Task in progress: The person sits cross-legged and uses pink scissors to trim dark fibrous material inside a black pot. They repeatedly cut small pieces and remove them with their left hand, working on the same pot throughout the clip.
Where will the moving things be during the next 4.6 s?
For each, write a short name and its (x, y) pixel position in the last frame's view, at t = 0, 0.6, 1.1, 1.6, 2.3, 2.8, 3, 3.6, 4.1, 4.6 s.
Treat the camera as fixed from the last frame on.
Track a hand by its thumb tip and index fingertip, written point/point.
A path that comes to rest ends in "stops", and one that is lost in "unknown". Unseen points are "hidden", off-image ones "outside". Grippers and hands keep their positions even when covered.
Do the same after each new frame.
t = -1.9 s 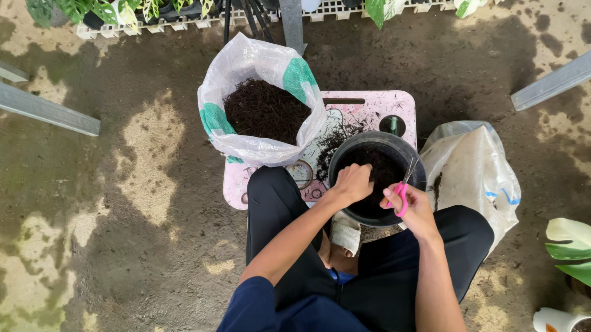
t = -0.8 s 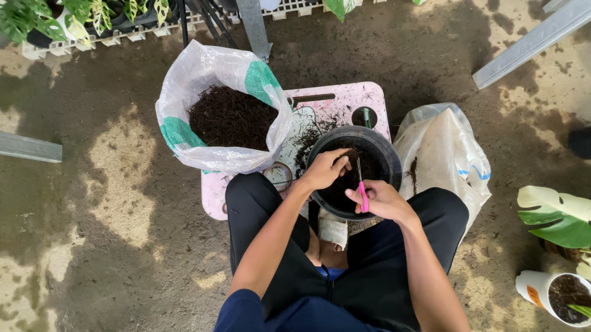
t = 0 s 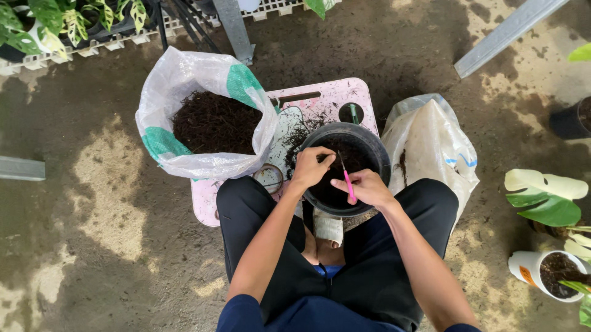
pink-handled scissors: (346, 176) (343, 177) (343, 176) (349, 180) (344, 176) (346, 182) (343, 179) (345, 177) (392, 169) (365, 181)
left hand: (333, 157)/(334, 153) (333, 153)/(334, 150) (333, 156)/(333, 155) (325, 152)/(332, 145) (335, 160)/(337, 155) (332, 157)/(332, 144) (336, 155)/(335, 152) (334, 159)/(334, 154) (323, 184)/(328, 146) (332, 162)/(326, 156)
right hand: (334, 182)/(345, 194) (332, 186)/(338, 192) (331, 184)/(339, 190) (336, 184)/(341, 195) (332, 184)/(342, 191) (334, 189)/(340, 197) (331, 186)/(338, 195) (333, 185)/(345, 196) (399, 159)/(380, 173) (355, 187)/(355, 195)

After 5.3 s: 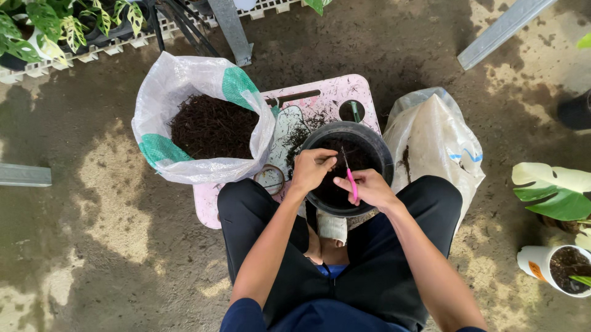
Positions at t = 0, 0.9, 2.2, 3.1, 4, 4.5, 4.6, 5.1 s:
pink-handled scissors: (349, 172) (343, 177) (345, 176) (343, 178) (393, 182) (401, 181) (397, 181) (393, 176)
left hand: (335, 160)/(335, 153) (334, 155)/(333, 151) (336, 160)/(335, 155) (335, 161)/(334, 156) (329, 159)/(339, 147) (349, 162)/(352, 161) (340, 154)/(344, 149) (347, 177)/(350, 167)
right hand: (336, 180)/(346, 191) (330, 184)/(339, 190) (331, 184)/(339, 189) (329, 186)/(340, 195) (387, 181)/(380, 192) (402, 177)/(388, 190) (398, 180)/(385, 189) (394, 174)/(382, 185)

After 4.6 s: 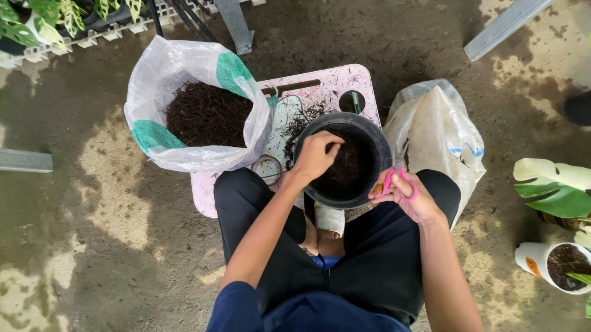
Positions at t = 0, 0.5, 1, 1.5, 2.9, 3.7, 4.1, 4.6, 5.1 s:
pink-handled scissors: (394, 175) (390, 170) (368, 173) (359, 172) (346, 169) (344, 169) (343, 168) (342, 171) (342, 174)
left hand: (338, 147)/(341, 142) (344, 170)/(348, 160) (329, 142)/(337, 142) (335, 146)/(342, 138) (334, 151)/(335, 146) (336, 157)/(337, 152) (326, 148)/(327, 144) (335, 154)/(336, 150) (331, 153)/(331, 149)
right hand: (394, 174)/(382, 183) (391, 168)/(379, 179) (357, 176)/(352, 184) (344, 181)/(346, 184) (332, 176)/(342, 185) (332, 177)/(336, 180) (331, 177)/(343, 188) (330, 179)/(336, 186) (329, 183)/(342, 194)

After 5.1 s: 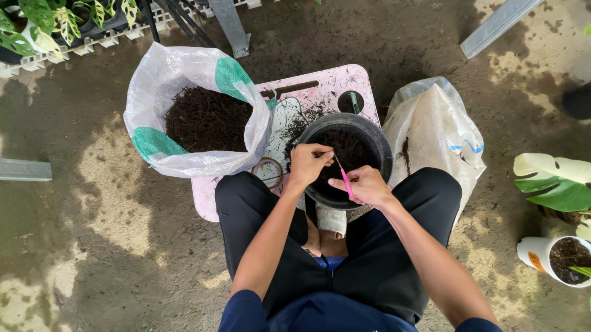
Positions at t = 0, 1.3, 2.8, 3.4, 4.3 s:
pink-handled scissors: (344, 173) (362, 169) (353, 175) (356, 167) (347, 170)
left hand: (332, 153)/(331, 148) (322, 176)/(320, 162) (326, 142)/(333, 131) (337, 153)/(338, 146) (336, 151)/(337, 148)
right hand: (331, 183)/(344, 193) (349, 174)/(349, 180) (339, 181)/(346, 189) (342, 174)/(347, 180) (334, 174)/(343, 187)

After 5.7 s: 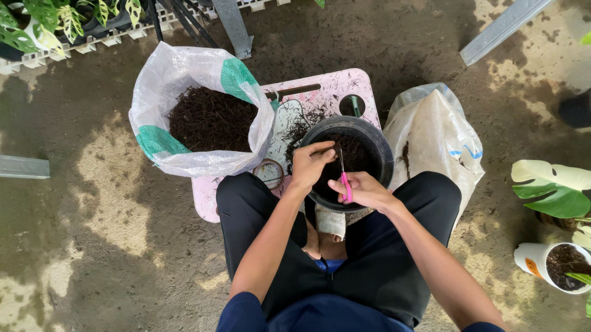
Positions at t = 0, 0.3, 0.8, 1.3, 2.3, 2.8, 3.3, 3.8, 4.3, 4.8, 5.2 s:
pink-handled scissors: (344, 175) (344, 173) (345, 174) (355, 169) (346, 174) (387, 169) (373, 175) (344, 177) stops
left hand: (333, 151)/(333, 143) (336, 154)/(336, 151) (337, 158)/(337, 155) (331, 152)/(330, 139) (335, 154)/(333, 147) (325, 186)/(320, 176) (318, 168)/(319, 163) (327, 154)/(331, 145) (327, 160)/(329, 154) (331, 155)/(329, 139) (334, 156)/(335, 154)
right hand: (331, 183)/(338, 192) (332, 181)/(339, 188) (332, 178)/(338, 188) (344, 169)/(343, 182) (334, 181)/(342, 191) (384, 165)/(373, 176) (360, 181)/(360, 189) (331, 190)/(341, 191) (331, 184)/(344, 193) (333, 188)/(340, 195) (333, 184)/(339, 191)

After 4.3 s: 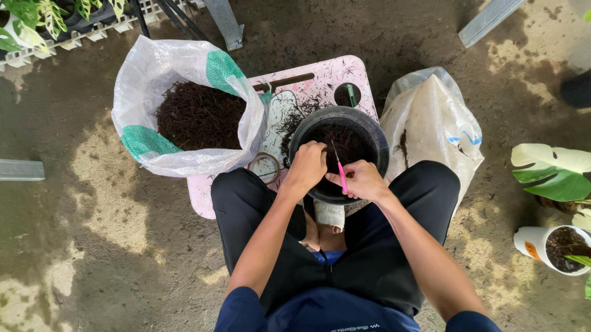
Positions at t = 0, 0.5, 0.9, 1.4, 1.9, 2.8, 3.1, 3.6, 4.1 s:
pink-handled scissors: (340, 168) (342, 170) (340, 167) (343, 169) (389, 164) (376, 167) (368, 166) (346, 165) (349, 164)
left hand: (323, 152)/(325, 146) (327, 147)/(324, 130) (330, 148)/(331, 146) (322, 144)/(324, 142) (335, 185)/(324, 175) (328, 173)/(329, 170) (328, 161)/(325, 149) (328, 146)/(332, 136) (327, 144)/(326, 138)
right hand: (328, 177)/(341, 186) (330, 181)/(337, 188) (330, 177)/(336, 183) (331, 180)/(341, 189) (388, 158)/(376, 175) (369, 170)/(365, 181) (358, 174)/(359, 182) (334, 177)/(341, 182) (335, 173)/(342, 181)

